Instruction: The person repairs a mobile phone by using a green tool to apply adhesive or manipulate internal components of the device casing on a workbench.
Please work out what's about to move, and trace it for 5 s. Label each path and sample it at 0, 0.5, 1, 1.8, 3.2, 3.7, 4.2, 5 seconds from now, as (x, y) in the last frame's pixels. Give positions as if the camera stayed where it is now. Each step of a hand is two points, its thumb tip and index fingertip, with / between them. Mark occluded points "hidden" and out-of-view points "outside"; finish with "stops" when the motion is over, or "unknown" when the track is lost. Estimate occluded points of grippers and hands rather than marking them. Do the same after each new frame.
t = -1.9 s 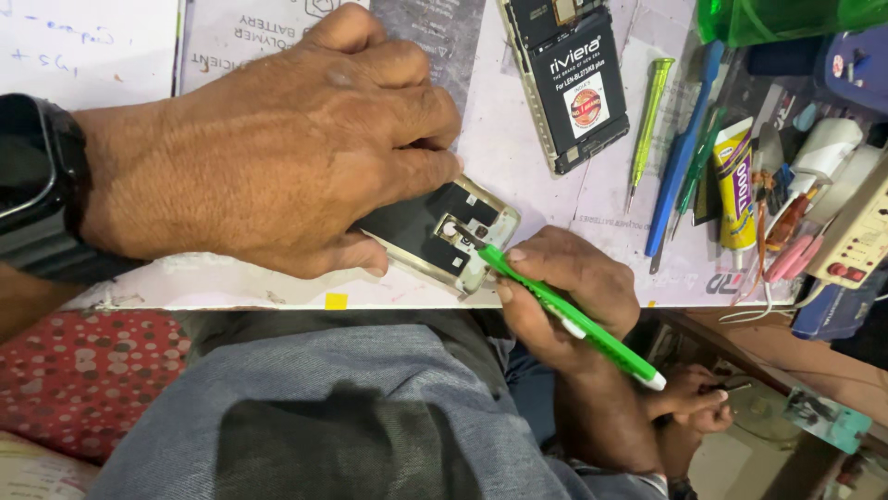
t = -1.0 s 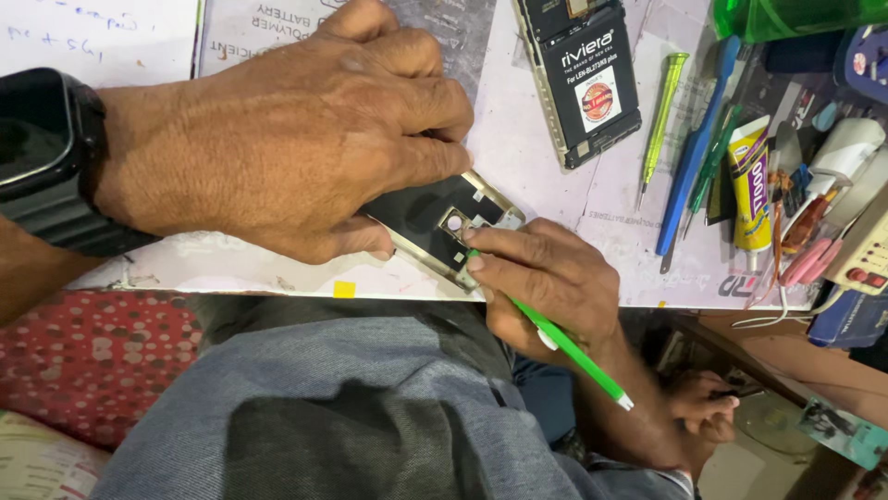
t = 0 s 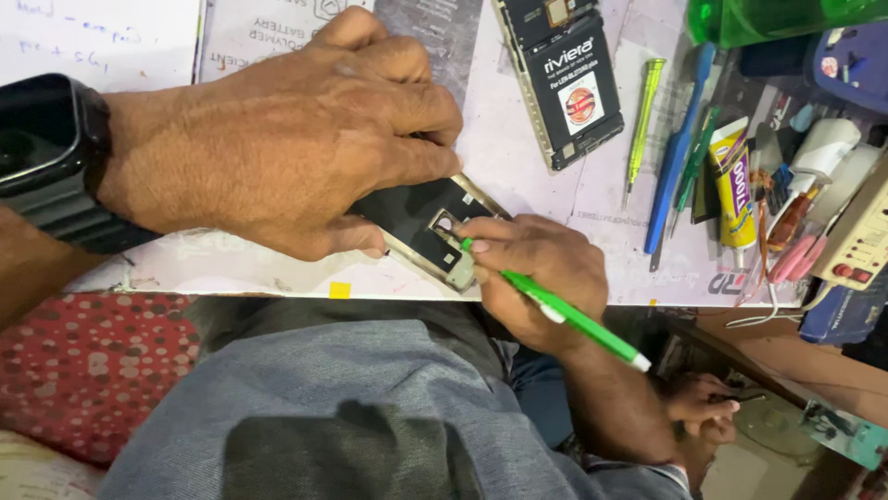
right hand: (475, 256)/(483, 251) (482, 258)/(484, 250) (482, 258)/(487, 248) (479, 252)/(481, 242) (478, 252)/(483, 246) (481, 256)/(486, 250) (483, 247)/(489, 241) (485, 244)/(499, 237)

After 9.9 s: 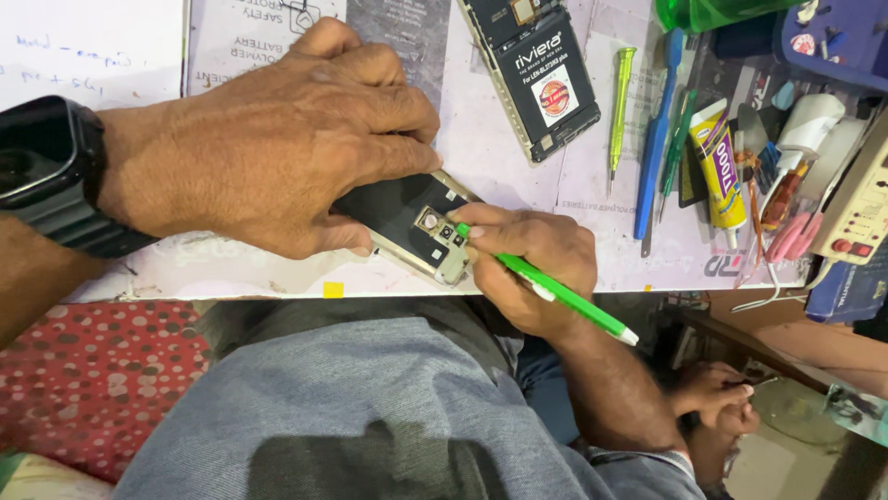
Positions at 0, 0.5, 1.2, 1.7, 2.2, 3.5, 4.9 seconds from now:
green craft knife: (544, 283) (550, 279) (539, 281) (544, 280) (546, 281) (496, 166) (496, 166)
left hand: (357, 247)/(424, 169) (360, 249)/(428, 169) (358, 247)/(425, 170) (358, 250)/(428, 168) (358, 255)/(425, 174) (351, 256)/(415, 164) (352, 257)/(409, 157)
right hand: (475, 243)/(480, 234) (480, 241)/(486, 234) (467, 247)/(476, 239) (469, 242)/(480, 236) (475, 253)/(480, 242) (467, 238)/(453, 224) (517, 185)/(524, 176)

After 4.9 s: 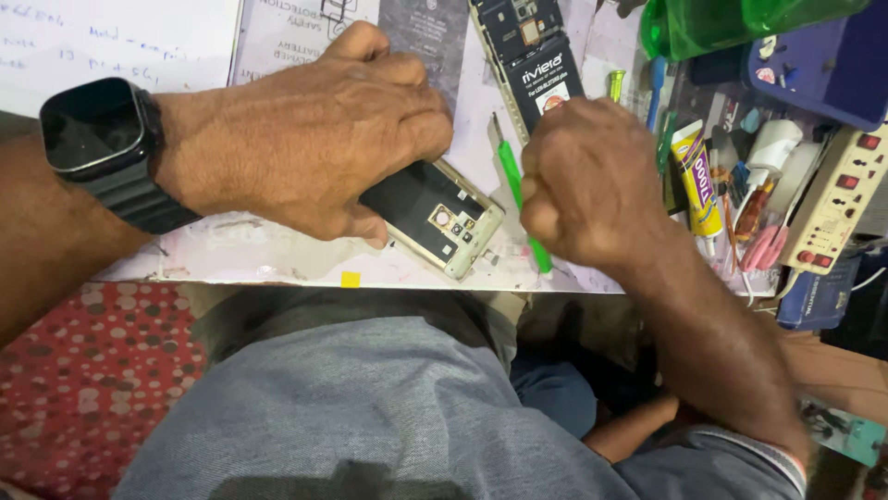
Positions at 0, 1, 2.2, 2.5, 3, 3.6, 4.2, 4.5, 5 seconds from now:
green craft knife: (523, 206) (550, 207) (562, 283) (556, 281) (550, 280) (589, 253) (573, 238) (618, 253) (561, 280)
left hand: (378, 245)/(435, 153) (379, 246)/(437, 171) (382, 244)/(435, 173) (379, 244)/(434, 174) (383, 248)/(435, 180) (418, 223)/(430, 166) (430, 181)/(427, 166) (434, 114)/(408, 103) (390, 242)/(450, 150)
right hand: (532, 180)/(540, 170) (547, 214)/(529, 172) (491, 250)/(496, 232) (483, 248)/(491, 230) (480, 247)/(485, 234) (509, 233)/(526, 217) (487, 212)/(506, 191) (537, 225)/(560, 206) (482, 251)/(498, 236)

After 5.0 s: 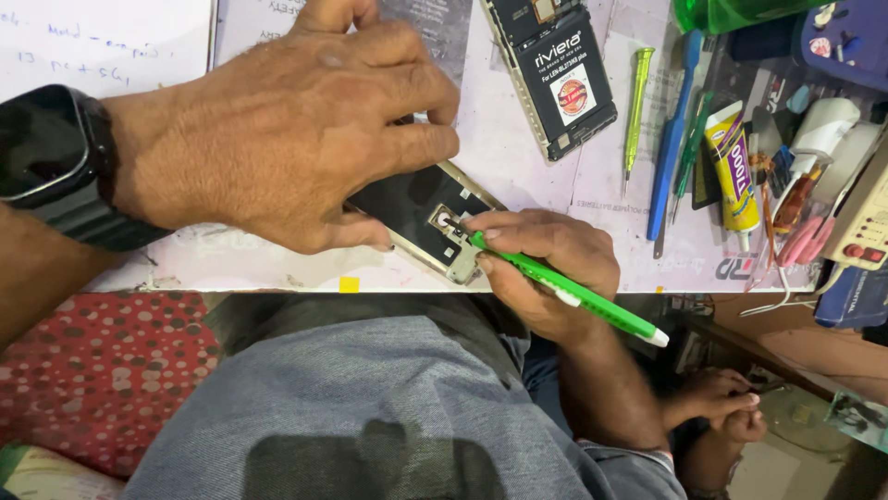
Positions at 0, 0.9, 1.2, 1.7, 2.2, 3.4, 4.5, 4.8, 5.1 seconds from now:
green craft knife: (563, 287) (571, 322) (572, 349) (437, 355) (516, 341) (597, 269) (587, 264) (580, 251) (573, 265)
phone back cover: (415, 204) (420, 189) (426, 182) (420, 189) stops
left hand: (379, 244)/(443, 146) (380, 225)/(427, 143) (389, 222)/(418, 141) (387, 217)/(407, 137) (383, 213)/(410, 136) (378, 256)/(437, 143) (383, 245)/(439, 146) (383, 243)/(424, 163) (379, 241)/(419, 173)
right hand: (479, 253)/(496, 238) (492, 279)/(506, 265) (556, 356)/(489, 277) (417, 303)/(406, 272) (454, 297)/(455, 272) (517, 210)/(540, 193) (497, 215)/(507, 196) (488, 216)/(504, 199) (480, 231)/(497, 216)

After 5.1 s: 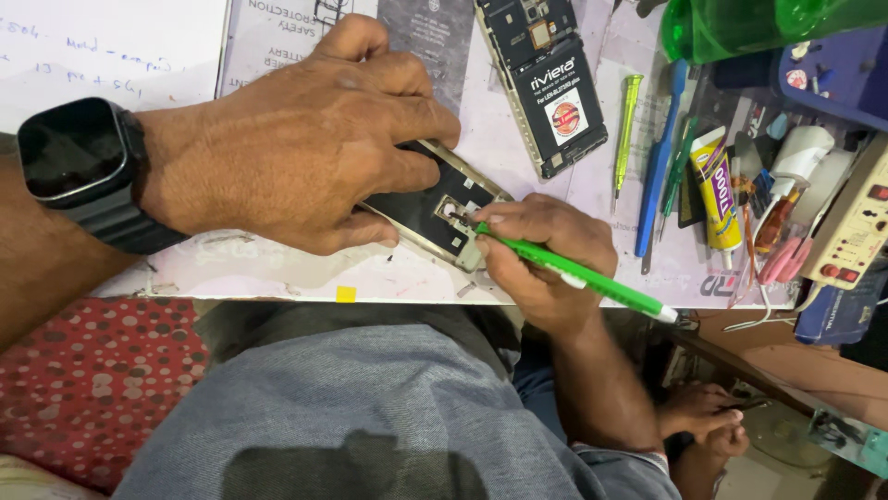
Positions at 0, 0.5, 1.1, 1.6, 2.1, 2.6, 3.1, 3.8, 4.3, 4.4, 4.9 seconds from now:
green craft knife: (570, 269) (567, 260) (566, 262) (562, 257) (562, 255) (563, 257) (560, 263) (563, 259) (600, 248) (605, 252) (447, 227)
phone back cover: (423, 199) (421, 201) (421, 196) (420, 198) (419, 197) (419, 199) (419, 197) (419, 193) (420, 193) (419, 194) (407, 189)
right hand: (482, 237)/(498, 223) (479, 232)/(492, 219) (476, 232)/(491, 219) (477, 232)/(487, 216) (477, 223)/(490, 209) (476, 230)/(490, 215) (470, 234)/(486, 220) (473, 229)/(490, 217) (526, 221)/(540, 210) (562, 225)/(543, 211) (448, 230)/(446, 212)

